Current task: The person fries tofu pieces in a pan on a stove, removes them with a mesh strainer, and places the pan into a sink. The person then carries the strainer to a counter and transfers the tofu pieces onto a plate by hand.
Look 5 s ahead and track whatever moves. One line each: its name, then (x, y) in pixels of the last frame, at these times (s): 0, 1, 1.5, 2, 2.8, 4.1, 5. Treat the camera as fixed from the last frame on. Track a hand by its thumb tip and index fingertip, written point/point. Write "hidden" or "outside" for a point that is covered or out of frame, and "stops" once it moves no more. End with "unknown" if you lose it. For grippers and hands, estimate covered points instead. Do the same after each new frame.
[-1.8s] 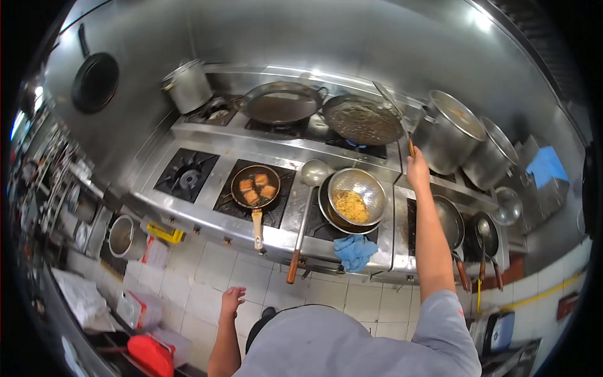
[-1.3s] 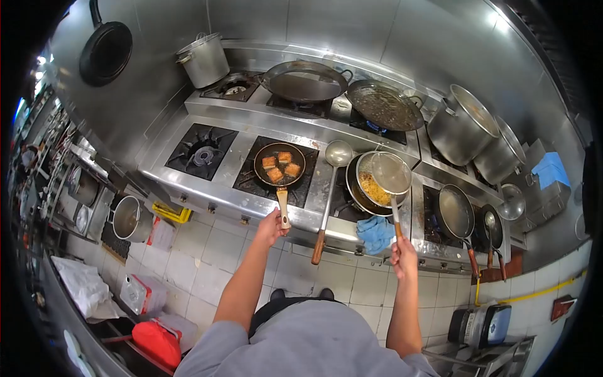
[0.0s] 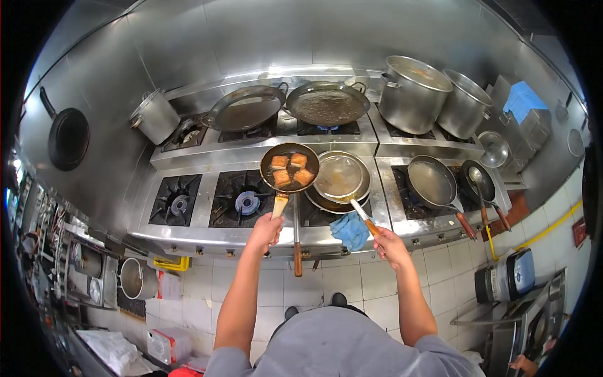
mesh strainer with wooden handle: (339, 177) (346, 157) (337, 110) (336, 110) (340, 111) (340, 107) (337, 108)
small frying pan with pale wooden handle: (289, 168) (332, 138) (318, 92) (326, 92) (335, 89) (287, 128) (263, 201)
fried tofu pieces: (290, 170) (336, 144) (320, 98) (328, 102) (338, 103) (338, 105) (334, 105)
left hand: (283, 217)/(280, 220) (324, 180)/(320, 186) (318, 121)/(314, 130) (316, 115)/(307, 121) (315, 112)/(307, 112) (294, 174)/(293, 179) (274, 251)/(274, 251)
right hand: (377, 234)/(374, 228) (394, 207)/(388, 201) (378, 148)/(374, 146) (367, 138)/(364, 136) (372, 141)/(369, 138) (375, 135)/(372, 133) (367, 135)/(366, 136)

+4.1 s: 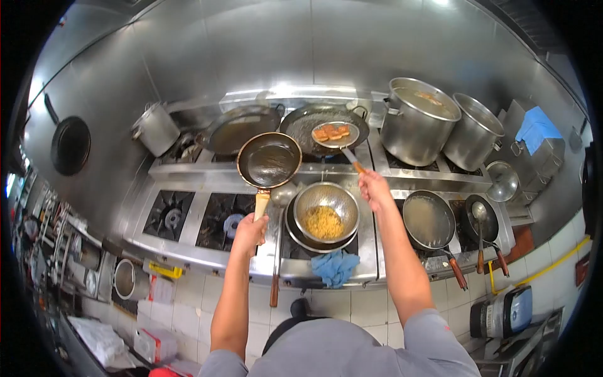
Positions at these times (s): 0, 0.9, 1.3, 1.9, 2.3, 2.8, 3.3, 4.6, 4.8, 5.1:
mesh strainer with wooden handle: (335, 135) (330, 136) (326, 138) (325, 143) (325, 213) (325, 218) stops
small frying pan with pale wooden handle: (269, 160) (243, 231) (226, 222) (228, 215) stops
fried tofu pieces: (332, 133) (327, 133) (322, 135) (322, 140) (322, 208) (321, 213) stops
left hand: (266, 214)/(266, 218) (245, 284)/(246, 283) (226, 261)/(226, 265) (221, 251)/(227, 256) (205, 268)/(219, 270) (246, 344)/(246, 344) (274, 356)/(274, 357) (252, 370)/(252, 370) (259, 369)/(259, 368) (257, 370)/(258, 370)
right hand: (361, 174)/(359, 171) (352, 175)/(351, 175) (333, 178)/(334, 178) (327, 201)/(327, 200) (334, 289)/(336, 278) (335, 279)/(332, 273) (356, 330)/(363, 332) (332, 337)/(334, 336) (333, 334)/(335, 334) (324, 339)/(326, 338)

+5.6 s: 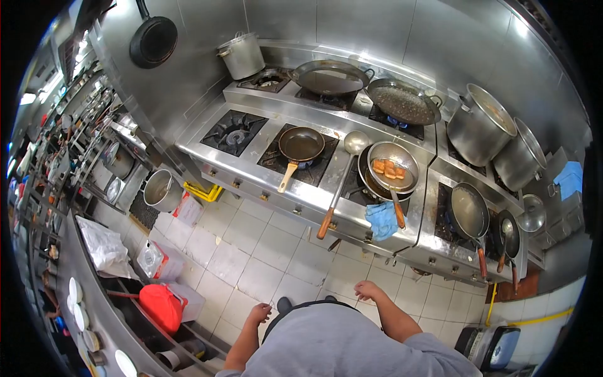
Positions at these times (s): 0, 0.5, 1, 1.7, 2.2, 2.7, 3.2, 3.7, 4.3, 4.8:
small frying pan with pale wooden handle: (301, 145) (301, 145) (295, 141) (381, 324) (475, 368) hidden hidden hidden hidden hidden
left hand: (271, 305)/(271, 306) (258, 308)/(257, 309) (210, 307)/(209, 306) (282, 301)/(281, 299) (357, 327)/(354, 324) (391, 318)/(387, 317) (423, 335)/(420, 332) (438, 351)/(434, 348) (425, 360)/(420, 358) (402, 359)/(397, 356)
right hand: (354, 287)/(355, 287) (296, 193)/(295, 196) (279, 163)/(280, 170) (354, 359)/(351, 363) outside unknown

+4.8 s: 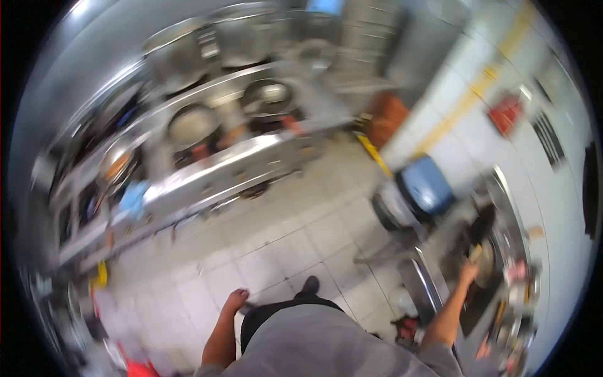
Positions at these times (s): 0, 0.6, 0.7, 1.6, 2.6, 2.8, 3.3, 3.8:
small frying pan with pale wooden handle: (481, 224) (188, 264) (166, 277) (131, 253) hidden hidden hidden hidden
left hand: (248, 291)/(247, 291) (215, 326)/(221, 323) (212, 325)/(218, 322) (154, 318)/(151, 316) (154, 326)/(154, 325) (161, 329)/(162, 328) (140, 339)/(144, 337) (138, 349)/(139, 346)
right hand: (466, 257)/(473, 256) (211, 273)/(213, 273) (191, 283)/(194, 282) (141, 255)/(144, 252) (168, 294)/(168, 293) (154, 321)/(154, 321) (140, 237)/(142, 239) (94, 191)/(99, 198)

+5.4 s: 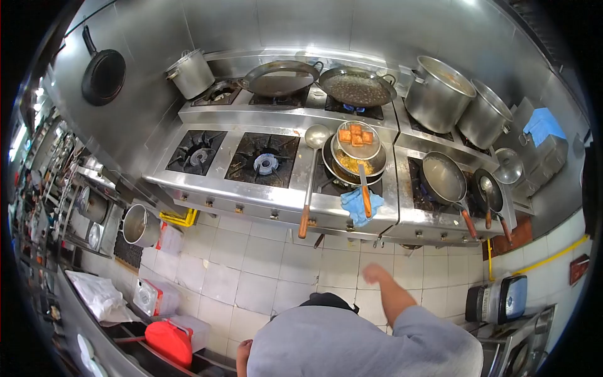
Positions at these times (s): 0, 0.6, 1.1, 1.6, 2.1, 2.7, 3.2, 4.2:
right hand: (362, 270)/(365, 274) (330, 267)/(331, 268) (333, 280)/(334, 281) (330, 278)/(331, 275) stops

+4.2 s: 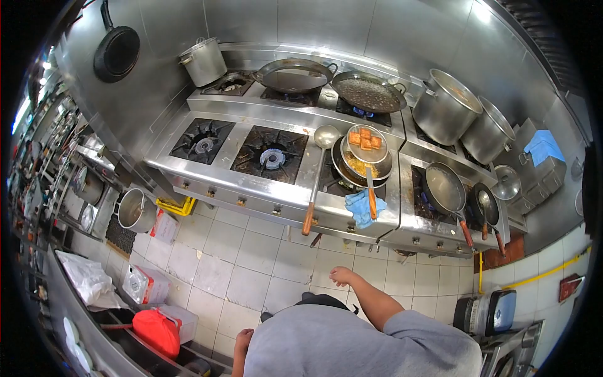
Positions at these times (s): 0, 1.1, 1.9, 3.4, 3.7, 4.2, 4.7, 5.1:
mesh strainer with wooden handle: (367, 143) (367, 144) (367, 143) (264, 131) (146, 214) (123, 373) outside hidden
fried tofu pieces: (365, 139) (365, 139) (365, 139) (256, 131) (140, 219) outside hidden hidden
left hand: (253, 329)/(253, 329) (254, 329)/(254, 328) (256, 327)/(257, 326) (235, 371)/(237, 369) (216, 365)/(218, 360) (142, 368)/(143, 359) outside outside
right hand: (329, 275)/(330, 272) (380, 190)/(368, 196) (369, 188)/(365, 194) (281, 219)/(280, 232) (192, 274)/(198, 275) (146, 361)/(144, 359) outside outside

